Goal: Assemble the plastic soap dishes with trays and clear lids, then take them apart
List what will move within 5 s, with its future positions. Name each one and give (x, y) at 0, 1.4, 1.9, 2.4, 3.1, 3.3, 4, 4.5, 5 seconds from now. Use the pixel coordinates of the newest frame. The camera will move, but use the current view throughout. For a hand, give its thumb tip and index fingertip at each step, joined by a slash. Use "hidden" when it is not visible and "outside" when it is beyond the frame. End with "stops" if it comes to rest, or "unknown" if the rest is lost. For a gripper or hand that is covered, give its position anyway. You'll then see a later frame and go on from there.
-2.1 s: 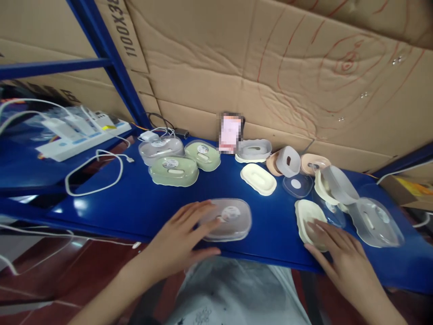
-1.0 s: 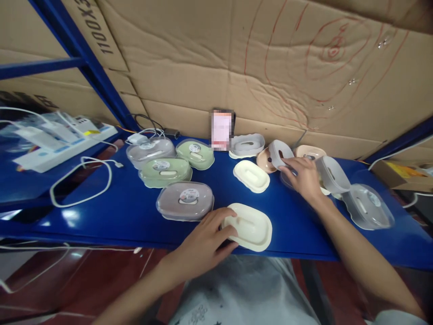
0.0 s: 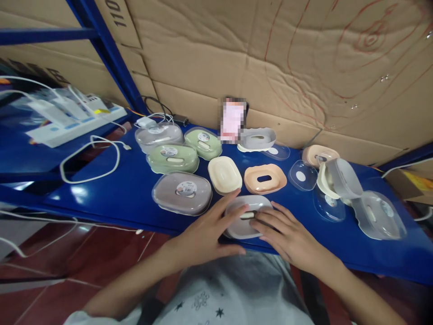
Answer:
gray slotted tray: (248, 217) (251, 221) (250, 219) (249, 236) (253, 224) (254, 224) (253, 223) stops
peach slotted tray: (265, 179) (267, 187) (273, 184) (250, 215) (260, 194) (255, 175) stops
clear lid with sticker: (302, 175) (302, 175) (302, 175) (302, 175) (302, 175) (302, 175) (280, 219) (254, 218) (252, 218)
left hand: (241, 249)/(251, 208) (237, 241)/(249, 214) (236, 239)/(243, 204) (237, 240)/(245, 201) (238, 241)/(245, 202) (237, 239)/(246, 224) (238, 242)/(255, 211) (237, 240)/(250, 210) (240, 243)/(246, 214)
right hand: (264, 235)/(250, 226) (283, 192)/(279, 177) (281, 205)/(275, 191) (275, 238)/(256, 226) (279, 215)/(270, 203) (282, 192)/(280, 173) (312, 228)/(310, 205) (276, 247)/(262, 229) (277, 243)/(258, 235)

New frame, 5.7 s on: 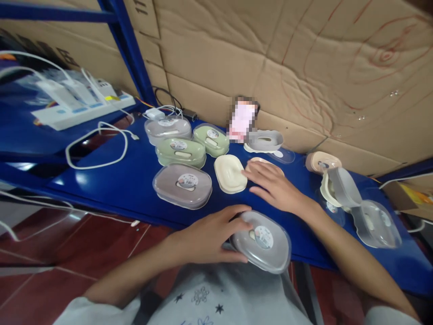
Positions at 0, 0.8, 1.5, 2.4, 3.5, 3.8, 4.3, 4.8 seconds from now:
gray slotted tray: (261, 241) (245, 179) (242, 170) stops
peach slotted tray: (265, 167) (265, 167) (290, 196) (263, 208) (256, 210) stops
clear lid with sticker: (263, 238) (245, 175) (242, 166) stops
cream soap dish base: (231, 173) (283, 198) (269, 206) hidden hidden hidden hidden hidden
clear lid with sticker: (283, 155) (283, 155) (283, 155) (283, 155) (281, 185) (277, 189) (254, 207) (255, 207)
left hand: (245, 266)/(252, 232) (241, 194)/(240, 174) (259, 226)/(269, 216) (237, 225)/(251, 216) (237, 225)/(247, 213) (234, 224)/(244, 198) (237, 226)/(246, 194) (236, 227)/(247, 198)
right hand: (254, 192)/(242, 177) (292, 223)/(294, 221) (286, 209)/(281, 195) (291, 173)/(282, 158) (281, 194)/(278, 174) (278, 205)/(275, 178) (253, 237)/(245, 204) (255, 234)/(247, 202)

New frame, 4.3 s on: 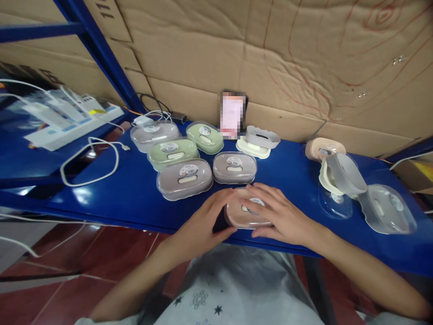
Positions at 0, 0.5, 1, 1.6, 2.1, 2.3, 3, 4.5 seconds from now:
peach slotted tray: (249, 209) (251, 209) (250, 209) (250, 208) (250, 208) (250, 209) (250, 208) (294, 167)
clear lid with sticker: (252, 204) (254, 204) (253, 203) (254, 202) (253, 203) (253, 203) (253, 204) (294, 163)
left hand: (234, 226)/(239, 193) (233, 227)/(240, 197) (233, 225)/(241, 196) (234, 225)/(242, 196) (233, 225)/(242, 196) (233, 225)/(242, 196) (233, 224)/(241, 195) (235, 228)/(245, 202)
right hand: (250, 236)/(240, 203) (253, 232)/(242, 201) (250, 233)/(241, 201) (252, 231)/(241, 201) (251, 231)/(241, 201) (251, 230)/(241, 201) (252, 232)/(245, 204) (289, 176)/(287, 159)

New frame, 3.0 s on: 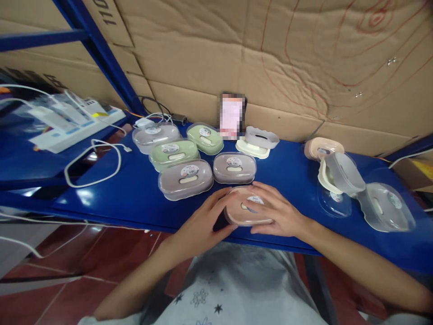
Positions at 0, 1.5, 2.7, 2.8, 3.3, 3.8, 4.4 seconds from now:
peach slotted tray: (250, 207) (292, 166) (297, 166) stops
clear lid with sticker: (252, 202) (292, 162) (299, 162) stops
cream soap dish base: (252, 149) (252, 149) (252, 215) (251, 216) (250, 215) (246, 219) (243, 226)
gray slotted tray: (262, 137) (262, 137) (262, 137) (262, 137) (261, 137) (271, 196) (253, 207)
left hand: (233, 223)/(241, 194) (235, 226)/(245, 201) (227, 226)/(248, 216) (228, 230)/(249, 217) (235, 235)/(248, 216) (235, 233)/(239, 194) (236, 232)/(240, 195)
right hand: (252, 230)/(245, 202) (288, 175)/(286, 158) (269, 205)/(263, 201) (276, 167)/(269, 164) (273, 141)/(269, 144) (280, 171)/(275, 183) (262, 233)/(244, 204)

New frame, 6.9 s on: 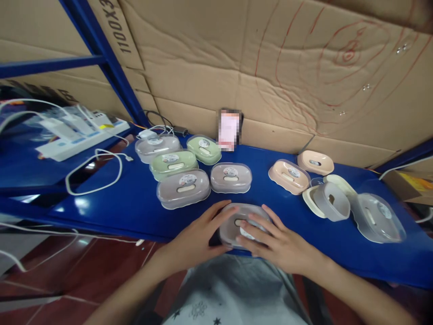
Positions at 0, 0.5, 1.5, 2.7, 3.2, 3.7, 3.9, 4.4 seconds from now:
gray slotted tray: (244, 227) (246, 224) (245, 225) (164, 134) (164, 142) stops
clear lid with sticker: (247, 224) (249, 221) (248, 222) (165, 126) (165, 137) stops
gray slotted tray: (332, 200) (332, 200) (332, 200) (332, 200) (335, 198) (284, 215) (285, 199) (265, 220)
cream soap dish base: (313, 200) (313, 200) (313, 200) (313, 200) (313, 200) (259, 224) (261, 232) (246, 240)
left hand: (230, 245)/(237, 207) (233, 246)/(240, 209) (235, 252)/(241, 210) (168, 151)/(147, 120) (170, 159)/(148, 125) (253, 262)/(268, 238) (251, 260)/(258, 250) (241, 254)/(262, 232)
right hand: (255, 247)/(238, 237) (256, 244)/(242, 231) (255, 246)/(247, 221) (264, 234)/(258, 211) (319, 205)/(333, 189) (284, 243)/(282, 221) (289, 228)/(285, 210) (277, 252)/(271, 231)

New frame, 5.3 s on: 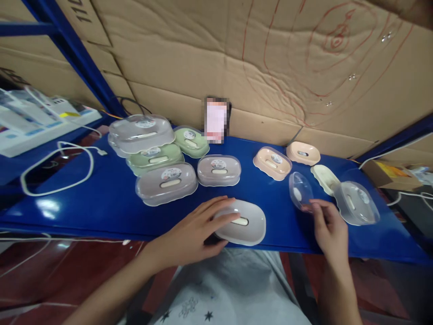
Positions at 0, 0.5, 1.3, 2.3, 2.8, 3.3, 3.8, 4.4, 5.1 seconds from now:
gray slotted tray: (240, 222) (240, 220) (241, 220) (242, 185) (178, 156) stops
clear lid with sticker: (301, 191) (294, 199) (271, 206) (244, 180) (180, 149) stops
peach slotted tray: (303, 153) (303, 153) (303, 153) (303, 153) (303, 153) (303, 153) (300, 150) (232, 203) (223, 186)
cream soap dish base: (325, 179) (325, 179) (325, 179) (325, 179) (325, 179) (325, 179) (325, 179) (325, 179) (301, 145)
left hand: (222, 237)/(241, 217) (224, 237)/(240, 219) (227, 240)/(233, 194) (219, 219)/(215, 189) (213, 205)/(215, 191) (220, 219)/(226, 208) (221, 225)/(229, 213) (222, 225)/(234, 211) (208, 212)/(219, 198)
right hand: (313, 203)/(309, 200) (307, 209)/(312, 192) (280, 225)/(280, 200) (247, 204)/(248, 177) (190, 169)/(175, 145) (268, 174)/(265, 157) (304, 157)/(302, 154) (278, 180)/(272, 171) (297, 163)/(295, 159)

